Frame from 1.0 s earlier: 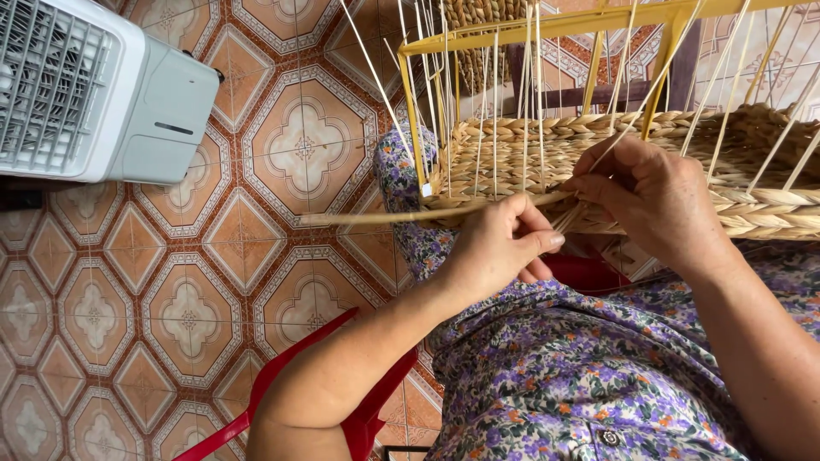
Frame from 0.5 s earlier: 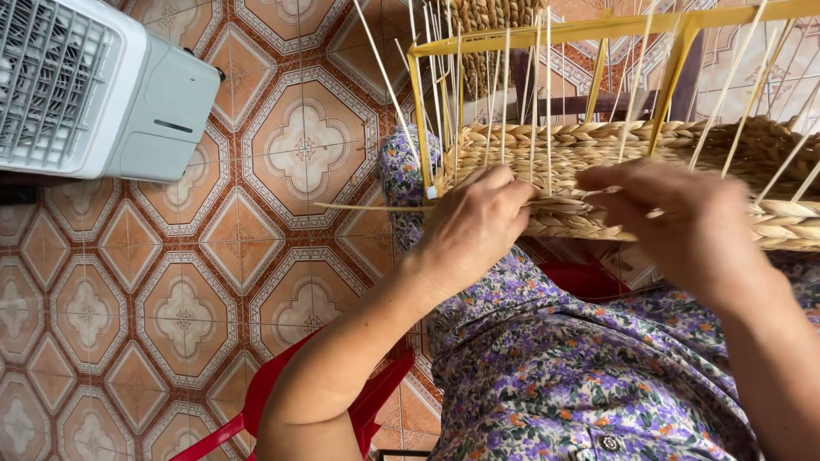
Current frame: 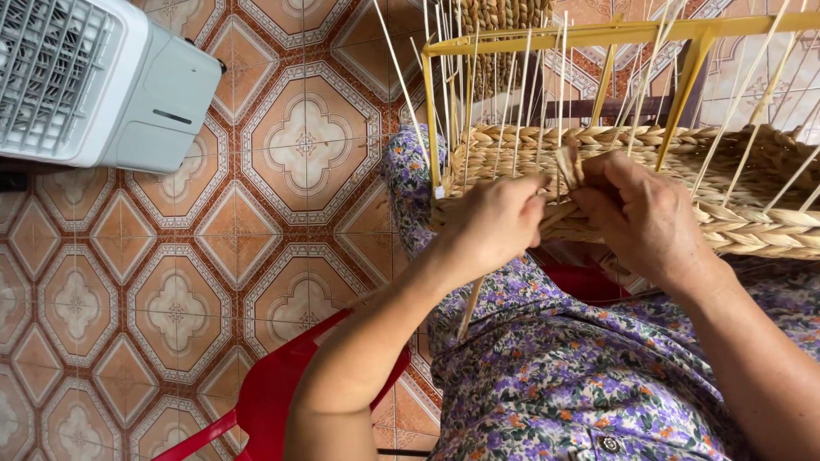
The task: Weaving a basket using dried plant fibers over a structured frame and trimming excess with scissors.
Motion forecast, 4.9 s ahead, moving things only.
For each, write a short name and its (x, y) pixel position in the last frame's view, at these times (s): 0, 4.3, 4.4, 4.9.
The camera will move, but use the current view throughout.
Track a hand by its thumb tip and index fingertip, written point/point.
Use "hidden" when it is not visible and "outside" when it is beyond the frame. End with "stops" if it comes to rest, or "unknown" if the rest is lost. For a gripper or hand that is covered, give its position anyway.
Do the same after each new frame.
woven basket on yellow metal frame: (641, 160) (620, 178) (632, 178) (724, 196)
long dried fiber strand: (477, 292) (569, 372) (545, 359) (466, 423)
pale dried fiber strand: hidden (314, 214) (355, 233) (797, 332)
left hand: (539, 198)/(551, 189) (320, 225)/(320, 197) (348, 241)/(363, 213) (650, 283)/(646, 266)
right hand: (582, 195)/(590, 180) (719, 268)/(699, 270) (696, 259)/(675, 264) (687, 275)/(702, 274)

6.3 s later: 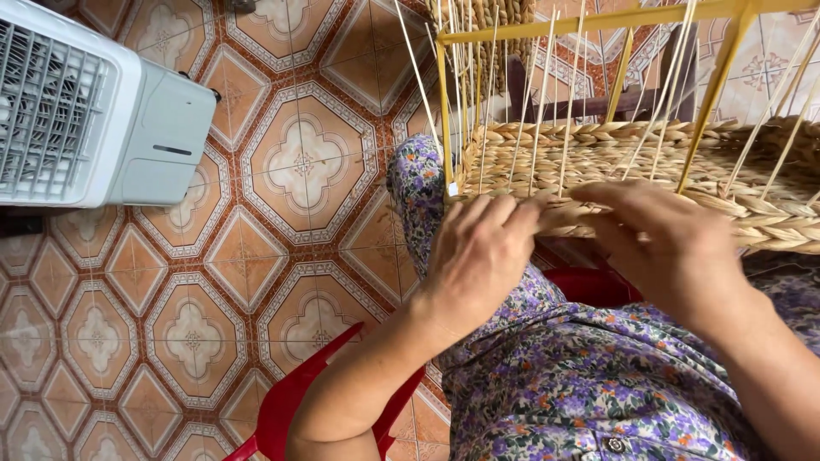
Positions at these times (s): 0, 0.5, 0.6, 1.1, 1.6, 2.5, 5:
woven basket on yellow metal frame: (647, 151) (646, 148) (645, 149) (643, 145) (641, 149) (638, 156) (592, 155)
long dried fiber strand: (454, 214) (455, 134) (466, 123) (411, 193) (405, 213) hidden hidden
pale dried fiber strand: (527, 244) (443, 219) (441, 177) (411, 211) (409, 224) (365, 255) hidden
left hand: (526, 223)/(532, 194) (506, 174)/(541, 187) (534, 188)/(553, 182) (570, 238)/(586, 212) (582, 264)/(535, 187) (526, 190)/(528, 185) (556, 268)/(559, 243)
right hand: (597, 201)/(596, 190) (571, 201)/(573, 184) (574, 200)/(577, 185) (567, 204)/(559, 184) (569, 189)/(572, 178) (547, 193)/(559, 188) unknown

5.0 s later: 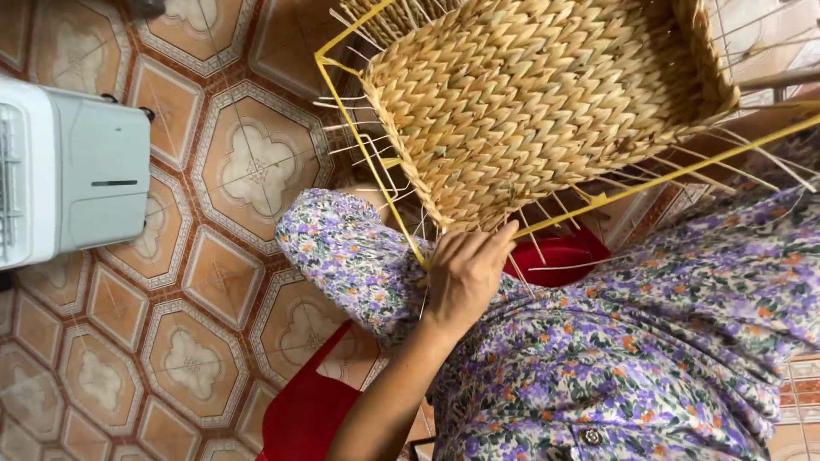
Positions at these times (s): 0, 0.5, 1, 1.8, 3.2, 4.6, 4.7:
woven basket on yellow metal frame: (538, 109) (522, 125) (514, 118) (514, 126) (518, 124) (514, 116) (514, 115)
scissors with black and yellow handles: hidden hidden hidden (542, 207) (572, 190) (665, 173) (668, 166)
left hand: (514, 248)/(509, 222) (371, 171)/(346, 143) (360, 205)/(333, 175) (355, 214)/(288, 214) (470, 175)/(471, 172) (512, 152)/(518, 143) (540, 144)/(554, 132)

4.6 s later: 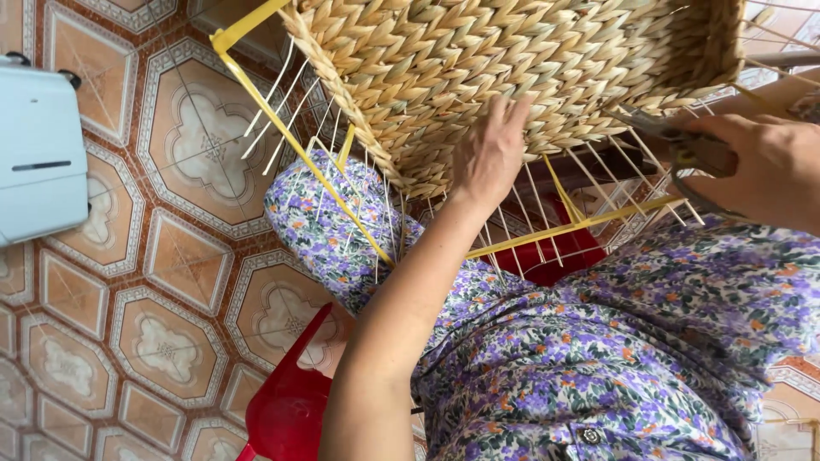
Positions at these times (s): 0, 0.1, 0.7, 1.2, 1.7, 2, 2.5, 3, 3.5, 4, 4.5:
woven basket on yellow metal frame: (512, 77) (513, 76) (502, 78) (500, 81) (499, 79) (508, 74) (505, 76) (507, 68) (505, 61) (513, 67) (517, 69)
scissors with black and yellow handles: (676, 138) (680, 130) (693, 141) (691, 136) (686, 134) (685, 133) (684, 129) (718, 93) (740, 62) outside (769, 42)
left hand: (510, 118)/(517, 108) (541, 108)/(557, 95) (617, 101)/(617, 112) (621, 96)/(623, 99) (632, 101)/(626, 103) (620, 107)/(617, 110) (618, 74)/(614, 72) (620, 115)/(642, 102) (656, 13)/(654, 17) outside/(708, 7) outside/(694, 5)
right hand: (677, 180)/(690, 120) (680, 176)/(696, 121) (696, 176)/(719, 120) (702, 165)/(712, 128) (690, 175)/(706, 117) (685, 173)/(696, 123) (693, 166)/(704, 123) (704, 141)/(746, 103) (742, 115)/(779, 61) outside/(805, 73) (781, 39)/(754, 63)

